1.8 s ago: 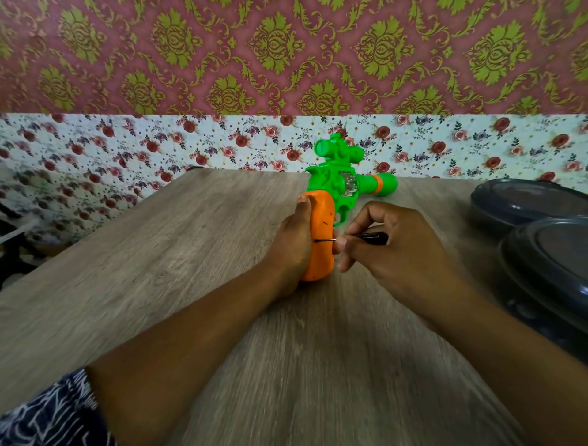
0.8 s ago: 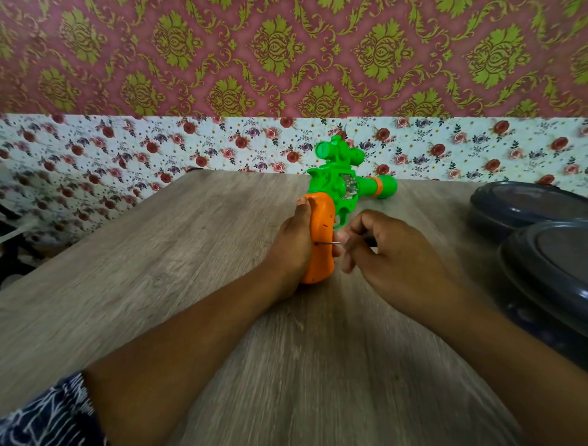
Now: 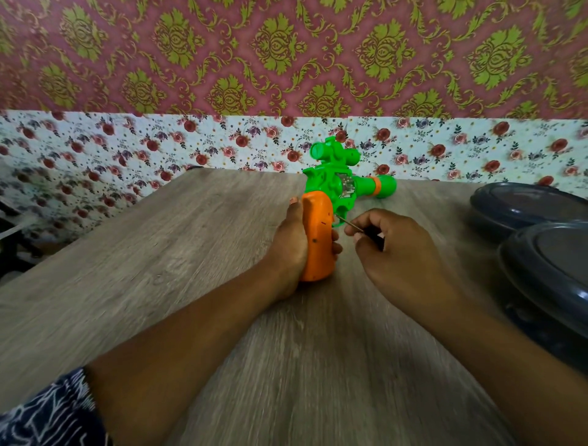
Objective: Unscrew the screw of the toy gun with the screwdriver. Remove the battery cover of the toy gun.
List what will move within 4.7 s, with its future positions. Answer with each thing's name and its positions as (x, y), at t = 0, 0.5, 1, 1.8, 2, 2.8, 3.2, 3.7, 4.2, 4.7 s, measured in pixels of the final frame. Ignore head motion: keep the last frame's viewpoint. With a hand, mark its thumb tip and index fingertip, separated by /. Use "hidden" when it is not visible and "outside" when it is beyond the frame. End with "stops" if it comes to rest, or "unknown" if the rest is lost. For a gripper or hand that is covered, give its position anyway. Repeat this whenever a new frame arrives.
green and orange toy gun: (331, 196) (338, 197) (332, 196) (328, 196) (326, 196) (319, 198) (323, 196) (330, 195) (323, 197) (319, 194)
black-handled screwdriver: (367, 234) (345, 246) (342, 244) (393, 248) (392, 267) (403, 230) (366, 247) (353, 260) (414, 227) (411, 241)
tiny screw: (315, 240) hidden hidden hidden hidden (386, 277) stops
orange battery cover: (322, 243) (332, 234) (330, 231) (330, 244) (329, 244) (319, 255) (325, 248) (334, 245) (393, 211) (393, 257)
left hand: (297, 194)/(334, 220) (305, 204)/(340, 228) (301, 203)/(342, 220) (298, 200)/(338, 219) (294, 200)/(334, 218) (338, 237)/(330, 218) (324, 191)/(333, 210) (296, 179)/(322, 204) (292, 186)/(331, 211) (289, 189)/(328, 215)
right hand: (353, 230)/(342, 234) (331, 242)/(329, 238) (330, 240)/(330, 236) (377, 251)/(379, 253) (382, 270)/(381, 269) (383, 226)/(383, 231) (328, 241)/(338, 247) (317, 253)/(340, 257) (378, 228)/(402, 227) (413, 231)/(411, 235)

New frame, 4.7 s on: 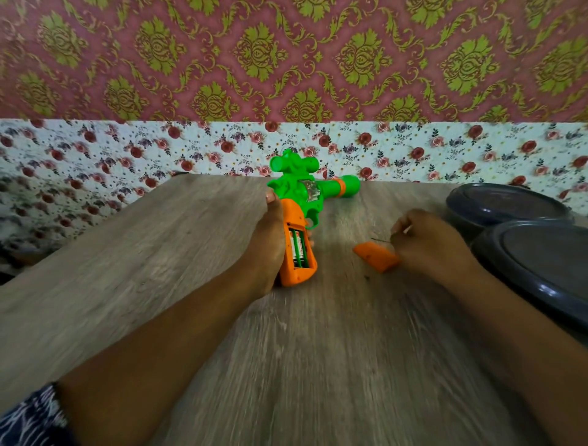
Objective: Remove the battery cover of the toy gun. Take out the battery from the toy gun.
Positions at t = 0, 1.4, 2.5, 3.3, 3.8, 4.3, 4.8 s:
black-handled screwdriver: (390, 242) (323, 232) (327, 216) (326, 215) (320, 203) (356, 187) (322, 238)
left hand: (271, 194)/(310, 219) (268, 195)/(298, 211) (277, 190)/(308, 217) (276, 195)/(304, 215) (276, 193)/(310, 222) (271, 196)/(312, 224) (269, 197)/(303, 215)
right hand: (391, 232)/(390, 236) (310, 234)/(307, 231) (318, 206)/(322, 223) (321, 203)/(321, 220) (312, 178)/(315, 201) (342, 178)/(335, 198) (308, 230)/(299, 222)

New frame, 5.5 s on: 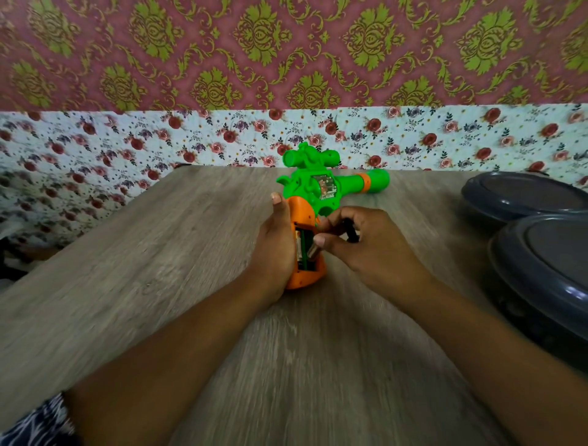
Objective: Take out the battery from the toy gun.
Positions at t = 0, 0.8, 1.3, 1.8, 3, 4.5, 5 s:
black-handled screwdriver: (350, 231) (418, 240) (338, 240) (333, 243) (406, 222) (334, 245) (343, 232)
AA battery: (315, 248) (410, 281) hidden hidden (415, 282) stops
AA battery: (299, 248) (299, 249) (300, 250) (305, 251) (388, 269) hidden hidden
left hand: (275, 191)/(312, 216) (276, 193)/(322, 222) (279, 187)/(314, 211) (278, 188)/(318, 219) (278, 193)/(325, 221) (280, 189)/(319, 224) (281, 187)/(319, 224)
right hand: (312, 236)/(316, 234) (408, 259)/(419, 267) (314, 243)/(299, 225) (308, 247)/(300, 233) (388, 253)/(391, 248) (311, 248)/(297, 228) (309, 238)/(320, 237)

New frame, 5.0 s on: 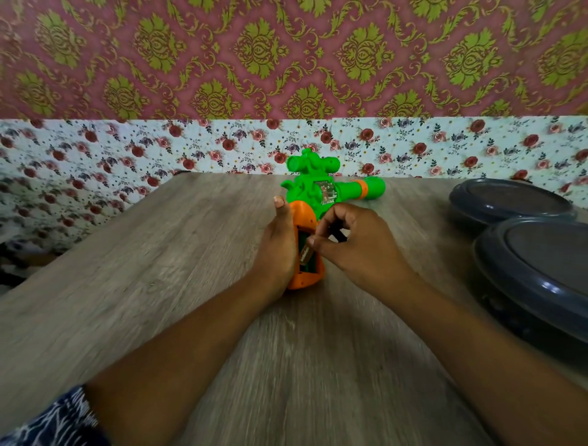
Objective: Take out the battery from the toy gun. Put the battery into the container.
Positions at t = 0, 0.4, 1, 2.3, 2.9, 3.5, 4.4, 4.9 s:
green and orange toy gun: (314, 199) (312, 200) (299, 206) (292, 217) stops
black-handled screwdriver: (338, 235) (406, 236) hidden (310, 306) (315, 313) stops
AA battery: (307, 252) (395, 283) (427, 292) (419, 282) stops
small clear round container: (496, 223) (496, 223) (496, 223) (496, 223) (496, 223) (484, 220) (417, 226) (417, 228)
small grey round lid: (512, 200) (512, 200) (512, 200) (512, 200) (512, 200) (481, 193) (419, 197) (416, 200)
left hand: (280, 191)/(316, 227) (309, 208)/(317, 219) (306, 217)/(290, 239) (283, 210)/(255, 239) (466, 211)/(457, 184) (455, 221)/(469, 192) (378, 206)/(381, 200) (369, 203)/(373, 203)
right hand: (306, 238)/(317, 237) (388, 266)/(398, 269) (415, 270)/(431, 272) (302, 290)/(300, 285) (475, 238)/(490, 202) (508, 241)/(504, 214) (441, 190)/(437, 196) (448, 203)/(438, 208)

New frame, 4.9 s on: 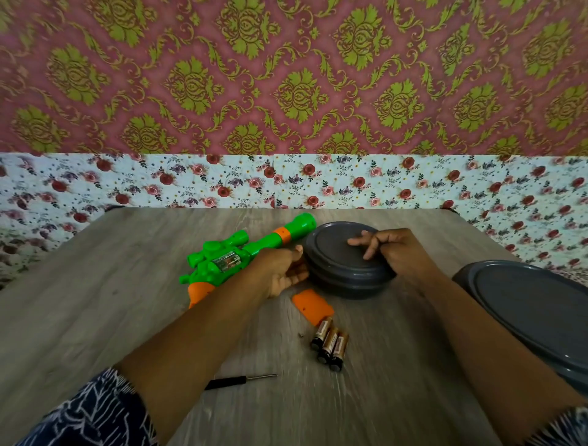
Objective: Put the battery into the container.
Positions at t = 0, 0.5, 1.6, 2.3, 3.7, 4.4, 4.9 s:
AA battery: (321, 334) (321, 334) (321, 334) (321, 334) (322, 332) (332, 255) (329, 257)
small clear round container: (349, 276) (337, 270) (338, 267) (340, 273) (349, 273) stops
small grey round lid: (347, 247) (349, 243) (351, 243) (353, 242) (396, 237) stops
left hand: (304, 251)/(307, 253) (315, 256)/(317, 258) (327, 275)/(305, 219) (326, 282)/(303, 216) (326, 342)/(353, 298) (337, 270)/(349, 212) (331, 269)/(342, 242)
right hand: (376, 251)/(364, 260) (324, 280)/(328, 242) (319, 267)/(329, 239) (324, 252)/(332, 233) (317, 362)/(336, 327) (345, 260)/(359, 259) (333, 268)/(346, 262)

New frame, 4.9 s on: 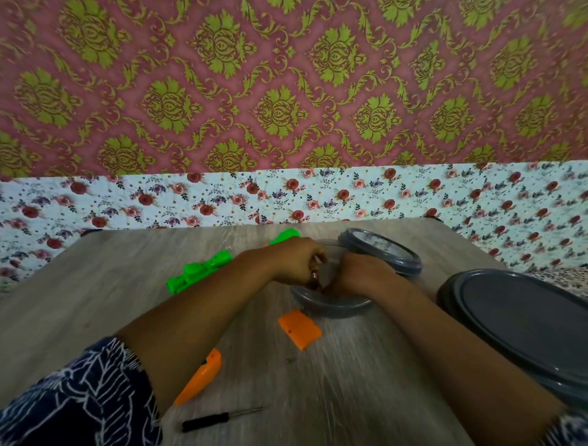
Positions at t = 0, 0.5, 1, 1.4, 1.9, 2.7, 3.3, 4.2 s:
small grey round lid: (380, 250) (367, 241) (352, 253) (335, 259) (334, 262) (333, 263) (332, 264) (344, 260)
left hand: (317, 287)/(327, 257) (318, 285)/(310, 240) (313, 299)/(316, 264) (315, 299)/(307, 248) (307, 296)/(312, 243) (310, 293)/(313, 241) (308, 297)/(309, 243) (325, 303)/(316, 270)
right hand: (319, 285)/(332, 277) (355, 247)/(364, 230) (346, 269)/(344, 253) (317, 284)/(322, 258) (327, 312)/(319, 250) (325, 250)/(334, 246) (327, 250)/(337, 234) (360, 300)/(352, 276)

